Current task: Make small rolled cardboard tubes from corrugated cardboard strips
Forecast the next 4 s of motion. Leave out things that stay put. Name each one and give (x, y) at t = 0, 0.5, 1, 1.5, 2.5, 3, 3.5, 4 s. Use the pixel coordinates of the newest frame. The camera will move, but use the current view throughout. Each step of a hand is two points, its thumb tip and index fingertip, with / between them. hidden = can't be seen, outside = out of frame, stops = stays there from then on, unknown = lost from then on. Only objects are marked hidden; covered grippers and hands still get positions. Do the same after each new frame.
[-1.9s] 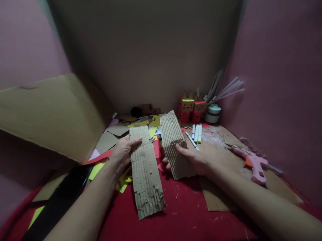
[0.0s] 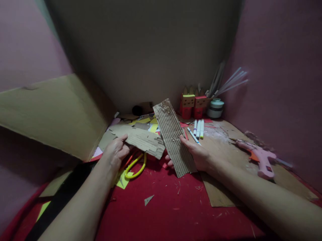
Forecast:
corrugated cardboard strip with a rough end: (174, 138) (172, 139) (168, 153) (170, 161) (174, 180) (181, 187) (180, 189) (173, 174)
peeled cardboard strip with torn edges: (140, 139) (129, 137) stops
left hand: (129, 135)/(133, 130) (144, 134)/(141, 136) (167, 148)/(166, 149) (162, 142)/(163, 141) (161, 139)/(160, 139) (172, 149)/(172, 150) (170, 148)/(172, 147) (156, 137)/(158, 134)
right hand: (180, 136)/(166, 150) (182, 134)/(165, 155) (170, 150)/(166, 155) (171, 150)/(168, 156) (168, 159)/(167, 165) (172, 151)/(170, 152) (174, 149)/(171, 150) (169, 159)/(167, 162)

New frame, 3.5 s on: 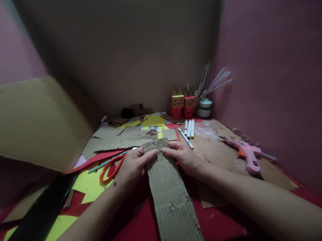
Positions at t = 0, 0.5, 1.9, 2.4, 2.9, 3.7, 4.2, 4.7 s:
corrugated cardboard strip with a rough end: (170, 194) (163, 178) (154, 160) (161, 162) (161, 160) (164, 160) (163, 156) (161, 149)
left hand: (159, 151)/(161, 150) (144, 140)/(147, 137) (157, 150)/(158, 151) (158, 153)/(160, 157) (160, 156)/(162, 163) (165, 164)/(160, 178) unknown
right hand: (162, 151)/(160, 153) (158, 163)/(156, 166) (160, 155)/(157, 161) (162, 152)/(160, 159) (161, 152)/(160, 158) (162, 151)/(159, 155) (161, 152)/(158, 156) (161, 156)/(157, 157)

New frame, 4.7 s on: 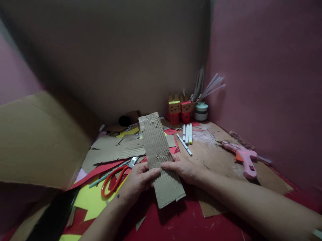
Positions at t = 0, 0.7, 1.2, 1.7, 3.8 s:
corrugated cardboard strip with a rough end: (160, 159) (161, 156) (154, 161) (157, 150) (158, 150)
scissors with red and yellow handles: (120, 177) (120, 177) (120, 177) (128, 187) (131, 182)
left hand: (163, 170)/(164, 171) (162, 170)/(162, 170) (150, 160)/(149, 166) (144, 159)/(141, 167) (129, 190)/(131, 166)
right hand: (160, 168)/(157, 167) (164, 157)/(161, 160) (163, 167)/(155, 150) (163, 155)/(159, 162) (161, 157)/(163, 166)

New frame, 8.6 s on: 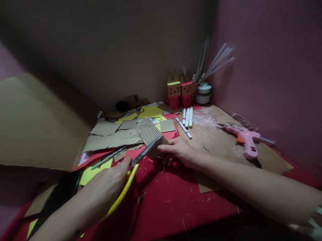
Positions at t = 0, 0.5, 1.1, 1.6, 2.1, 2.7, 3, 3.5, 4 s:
corrugated cardboard strip with a rough end: (151, 136) (151, 136) (152, 138) (156, 140) (162, 136) (165, 137) (159, 132) (153, 137) (165, 152)
scissors with red and yellow handles: hidden hidden (116, 161) (119, 157) (111, 166) stops
right hand: (157, 148)/(159, 157) (157, 148)/(159, 157) (168, 131)/(156, 151) (165, 154)/(156, 147) (168, 140)/(167, 111) (167, 142)/(162, 128) (164, 149)/(155, 133) (167, 146)/(156, 131) (168, 146)/(161, 130)

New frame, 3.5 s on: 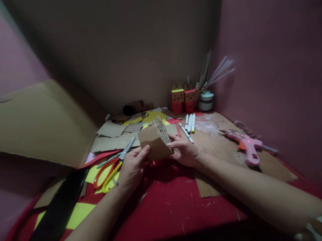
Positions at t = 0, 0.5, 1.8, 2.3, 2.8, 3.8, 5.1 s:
corrugated cardboard strip with a rough end: (156, 139) (167, 154) (162, 140) (153, 149) (150, 160) (156, 148) (156, 150)
left hand: (150, 146)/(154, 148) (151, 156)/(156, 149) (163, 155)/(156, 145) (158, 153)/(153, 144) (154, 156)/(154, 155) (154, 159)/(156, 153) (158, 164)/(159, 153)
right hand: (169, 148)/(159, 134) (170, 149)/(164, 133) (165, 149)/(163, 139) (167, 163)/(153, 152) (167, 159)/(148, 151) (161, 166)/(154, 155) (163, 156)/(162, 154)

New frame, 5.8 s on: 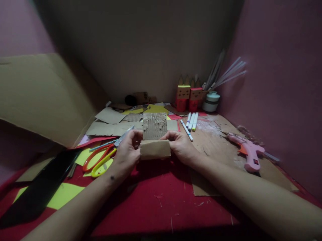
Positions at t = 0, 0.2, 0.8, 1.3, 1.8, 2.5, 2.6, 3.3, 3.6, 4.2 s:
corrugated cardboard strip with a rough end: (155, 139) (156, 139) (152, 143) (155, 144) (155, 143) (154, 143) (154, 143) (153, 138) (160, 134) (157, 135)
left hand: (151, 149)/(145, 137) (149, 147)/(151, 138) (149, 148)/(152, 143) (153, 148)/(155, 137) (151, 149)/(153, 141) (152, 150)/(155, 145) (152, 150)/(155, 145) (149, 146)/(148, 136) (149, 147)/(140, 127) (147, 149)/(150, 147)
right hand: (159, 145)/(162, 142) (159, 144)/(164, 142) (156, 149)/(157, 142) (159, 145)/(156, 139) (158, 142)/(156, 139) (158, 143)/(156, 140) (158, 143)/(156, 140) (160, 145)/(162, 135) (165, 143)/(173, 136) (163, 143)/(173, 136)

